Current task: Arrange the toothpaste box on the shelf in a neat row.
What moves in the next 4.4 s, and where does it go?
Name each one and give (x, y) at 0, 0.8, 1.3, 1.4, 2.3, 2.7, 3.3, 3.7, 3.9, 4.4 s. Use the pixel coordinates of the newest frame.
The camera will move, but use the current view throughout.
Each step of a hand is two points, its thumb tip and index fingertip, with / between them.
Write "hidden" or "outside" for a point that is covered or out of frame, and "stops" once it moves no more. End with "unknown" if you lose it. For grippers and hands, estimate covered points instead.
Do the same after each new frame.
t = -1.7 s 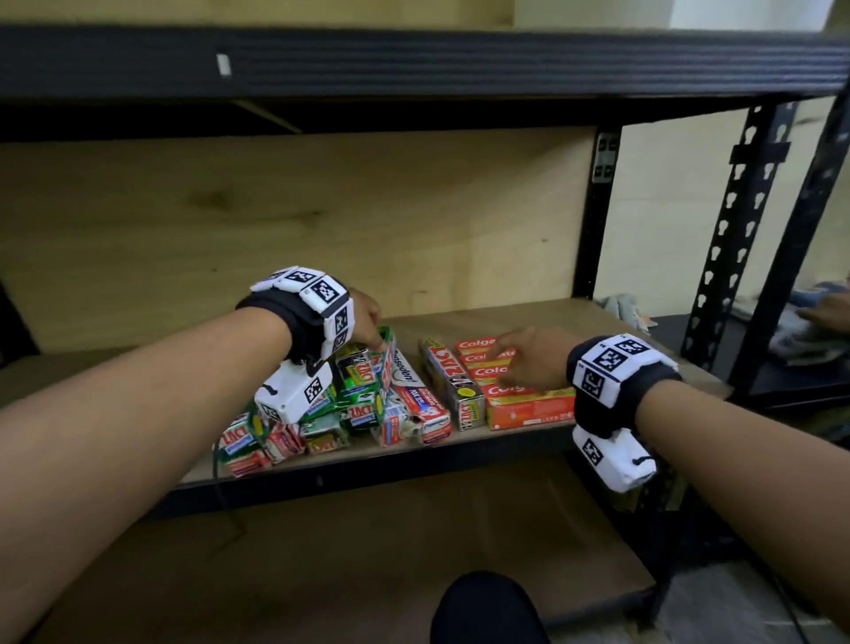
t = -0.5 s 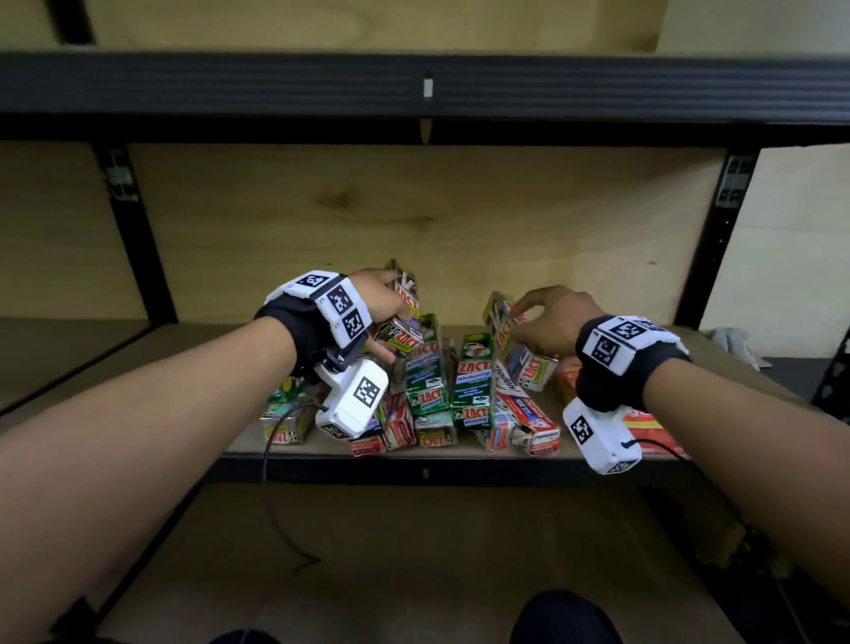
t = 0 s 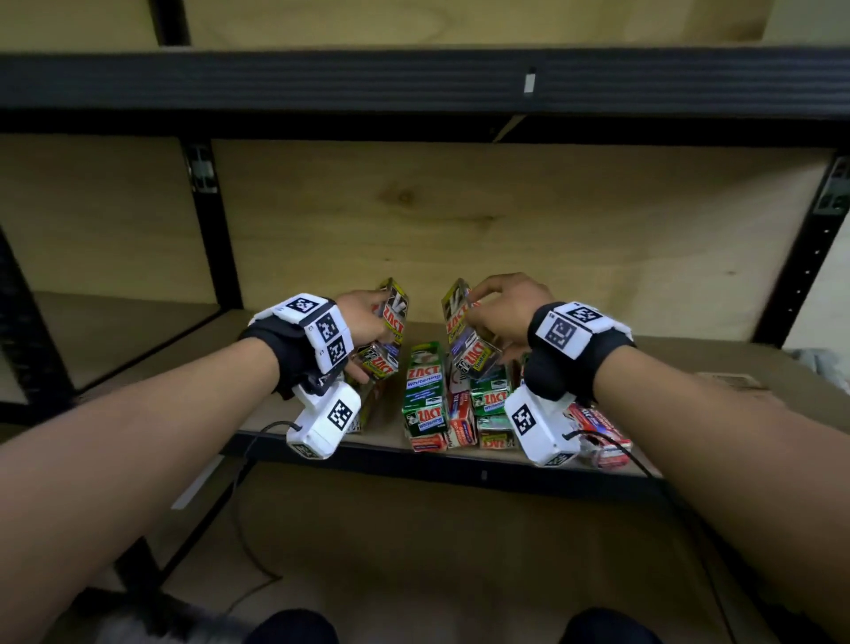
black Zact toothpaste box: (466, 332) (412, 377) stops
black Zact toothpaste box: (385, 332) (384, 368) hidden hidden hidden hidden (355, 377) stops
green Zact toothpaste box: (424, 382) (424, 382) (424, 382) (491, 368) (484, 345) (421, 304) (351, 354) (354, 352) hidden hidden
green Zact toothpaste box: (491, 396) (491, 396) (539, 387) (540, 387) (550, 384) (475, 346) (414, 347) (398, 353) (398, 357) (397, 368)
silver Zact toothpaste box: (495, 437) (495, 437) (495, 437) (495, 437) (495, 437) (495, 437) hidden hidden hidden (496, 398)
left hand: (393, 341)/(392, 296) (385, 364)/(390, 350) (457, 336)/(462, 341) (489, 341)/(477, 339) (517, 343)/(489, 317) (445, 283)/(432, 272) (367, 327)/(363, 323) (360, 327)/(366, 327) (407, 326)/(404, 322) (427, 353)/(417, 326)
right hand: (464, 313)/(463, 305) (464, 344)/(465, 349) (541, 362)/(559, 364) (528, 369)/(552, 365) (523, 357)/(540, 371) (463, 322)/(475, 318) (375, 316)/(404, 314) (421, 333)/(410, 329) (463, 334)/(445, 331) (476, 393)/(500, 372)

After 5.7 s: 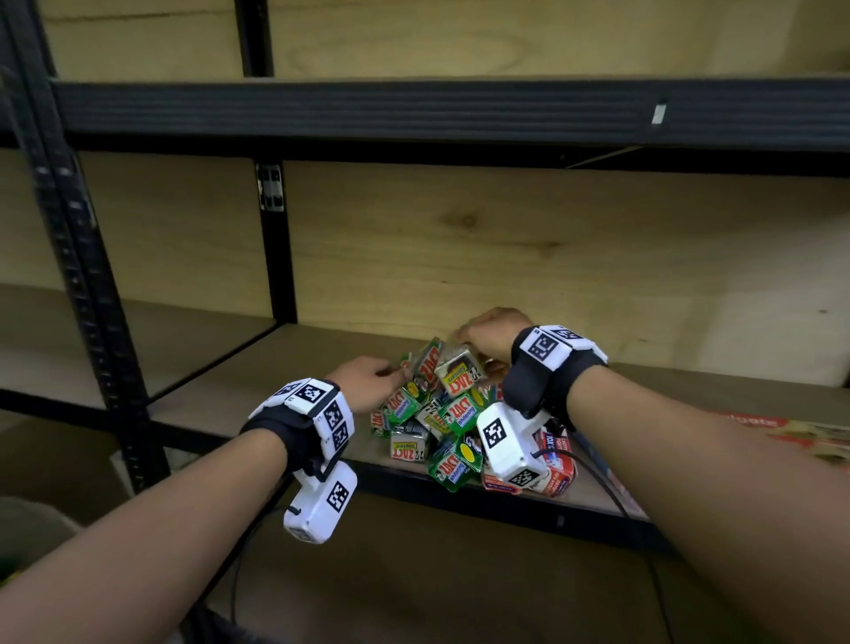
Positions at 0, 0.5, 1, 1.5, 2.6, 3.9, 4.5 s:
green Zact toothpaste box: (465, 408) (474, 396) (493, 371) stops
silver Zact toothpaste box: (458, 368) (451, 388) (457, 366) stops
Pepsodent toothpaste box: hidden (708, 477) (708, 477) (692, 455) (692, 433) (688, 449) (676, 437)
Pepsodent toothpaste box: hidden hidden (638, 458) (629, 468) (648, 488) (665, 482) (656, 475)
left hand: (412, 370)/(401, 380) (494, 359)/(477, 345) (599, 437)/(594, 422) (593, 445)/(615, 427) (604, 451)/(615, 443) (616, 439)/(623, 421) (599, 433)/(615, 414)
right hand: (454, 340)/(463, 350) (551, 368)/(546, 362) (676, 454)/(680, 450) (640, 447)/(653, 438) (633, 435)/(627, 428) (678, 469)/(664, 458) (673, 460)/(651, 437)

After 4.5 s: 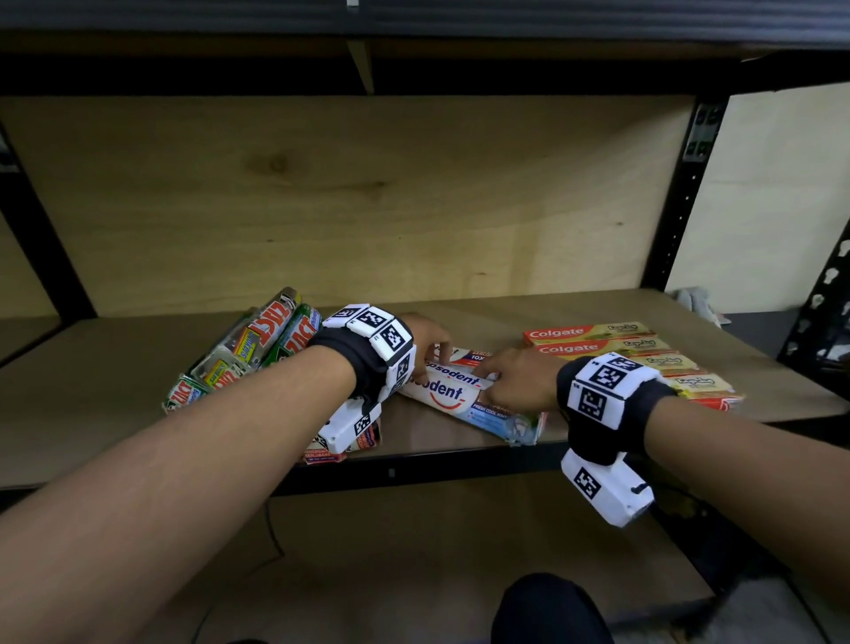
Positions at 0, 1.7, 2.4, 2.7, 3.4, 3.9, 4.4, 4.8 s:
Pepsodent toothpaste box: (465, 370) (467, 347) stops
Pepsodent toothpaste box: (471, 406) (470, 364) (475, 363) (473, 359) (483, 362) stops
right hand: (486, 388)/(473, 369) (529, 383)/(477, 349) (528, 371)/(478, 345) (538, 365)/(485, 347) (537, 371)/(491, 344) (541, 350)/(517, 325) (537, 376)/(493, 347) (532, 380)/(496, 341)

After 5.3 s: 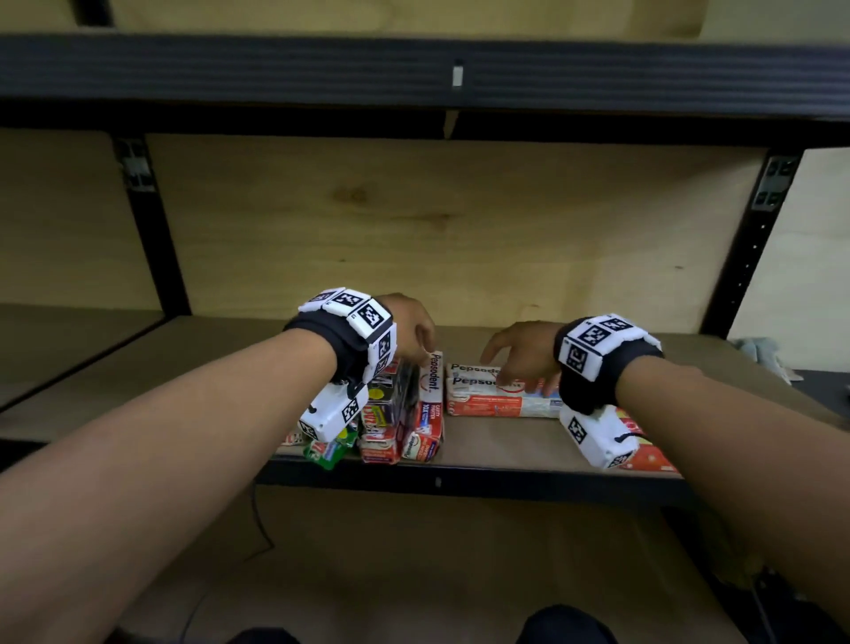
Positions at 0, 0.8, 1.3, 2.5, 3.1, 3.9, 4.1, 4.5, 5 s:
black Zact toothpaste box: (382, 396) (382, 396) (382, 396) (382, 396) (382, 396) (367, 392) (368, 383) (370, 389) (291, 310)
green Zact toothpaste box: (368, 361) (336, 389) hidden (347, 372) stops
silver Zact toothpaste box: (326, 345) (326, 345) (326, 345) (326, 345) (326, 345) (321, 350) (314, 352) (303, 353) (231, 383)
Pepsodent toothpaste box: (425, 408) (423, 407) (489, 354) (523, 414) (524, 416) (561, 415) (571, 415) stops
left hand: (432, 359)/(431, 352) (377, 372)/(376, 358) (414, 386)/(440, 331) (475, 431)/(479, 388) (485, 423)/(476, 390) (364, 356)/(350, 320) (353, 349)/(347, 314) (356, 350)/(348, 313) (342, 269)/(325, 270)
right hand: (500, 380)/(484, 364) (423, 408)/(429, 389) (528, 345)/(493, 342) (579, 435)/(561, 397) (574, 425)/(568, 408) (365, 366)/(373, 381) (365, 377)/(379, 391) (382, 391)/(395, 394) (329, 307)/(343, 292)

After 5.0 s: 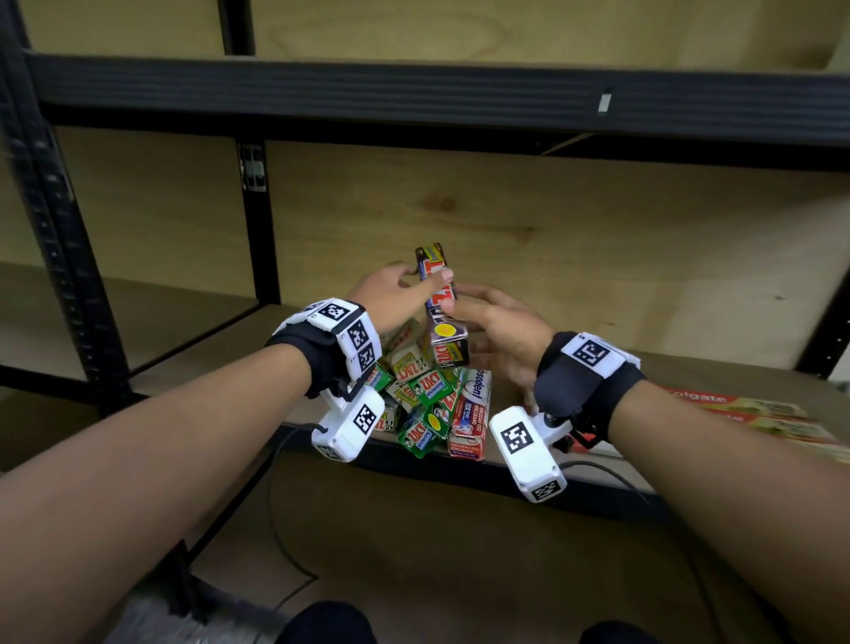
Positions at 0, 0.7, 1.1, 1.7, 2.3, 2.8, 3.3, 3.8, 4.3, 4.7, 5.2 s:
black Zact toothpaste box: (441, 305) (348, 330) (333, 369) (315, 406) stops
green Zact toothpaste box: (430, 386) (481, 388) (481, 390) (483, 378) (487, 384) (447, 346) (415, 338) (427, 346) (435, 348) (412, 333) (374, 340)
silver Zact toothpaste box: (406, 356) (406, 356) (406, 356) (406, 356) (445, 364) (384, 323) (330, 362) (343, 361) (337, 366) (332, 370) (327, 373)
left hand: (455, 272)/(428, 272) (372, 315)/(351, 282) (354, 359)/(341, 330) (374, 329)/(368, 332) (468, 362)/(446, 359) (405, 315)/(401, 301) (348, 352)/(344, 341) (362, 343)/(352, 339) (420, 351)/(421, 338) (379, 335)/(379, 328) (342, 323)/(341, 338)
right hand: (442, 307)/(450, 293) (495, 356)/(477, 349) (457, 383)/(469, 373) (477, 379)/(485, 356) (481, 382)/(486, 358) (440, 337)/(444, 321) (407, 325)/(409, 322) (425, 327)/(425, 326) (435, 347)/(429, 329) (410, 326)/(410, 312) (374, 312)/(368, 317)

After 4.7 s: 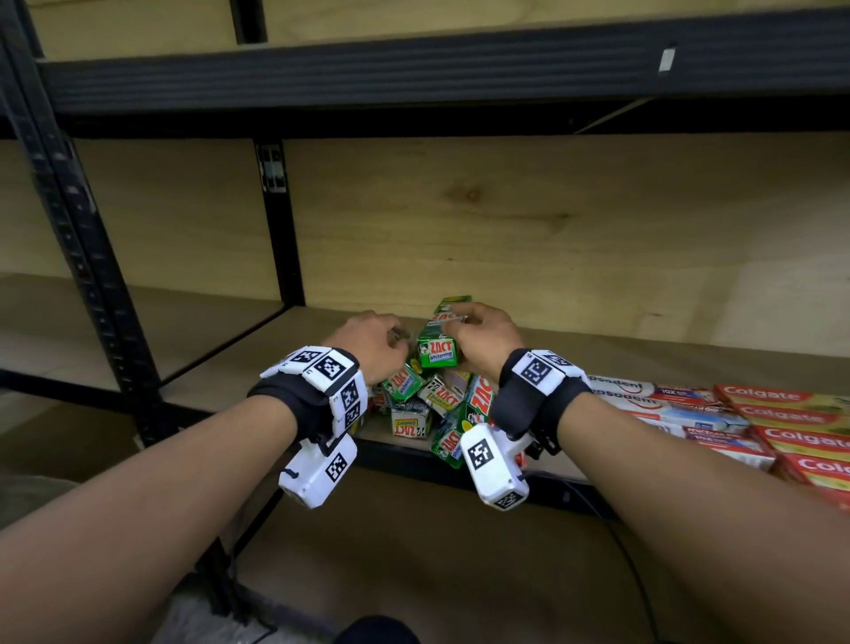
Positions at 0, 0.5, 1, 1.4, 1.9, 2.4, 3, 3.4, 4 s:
green Zact toothpaste box: (442, 333) (403, 343) (393, 348) (410, 324) (412, 329) (415, 332) (400, 352) stops
Pepsodent toothpaste box: (496, 452) (496, 452) (496, 452) (516, 433) (533, 440) (598, 463) (790, 446) (799, 485) (775, 487)
left hand: (408, 338)/(407, 330) (369, 326)/(368, 342) (391, 335)/(383, 338) (452, 365)/(443, 344) (458, 389)/(451, 365) (467, 400)/(460, 372) (572, 436)/(596, 387) (612, 478)/(611, 435) (617, 476)/(622, 426)
right hand: (440, 327)/(440, 311) (401, 313)/(395, 318) (458, 333)/(438, 327) (492, 408)/(492, 396) (464, 452)/(486, 412) (537, 438)/(519, 403) (701, 414)/(650, 399) (774, 469)/(711, 425) (770, 486)/(717, 448)

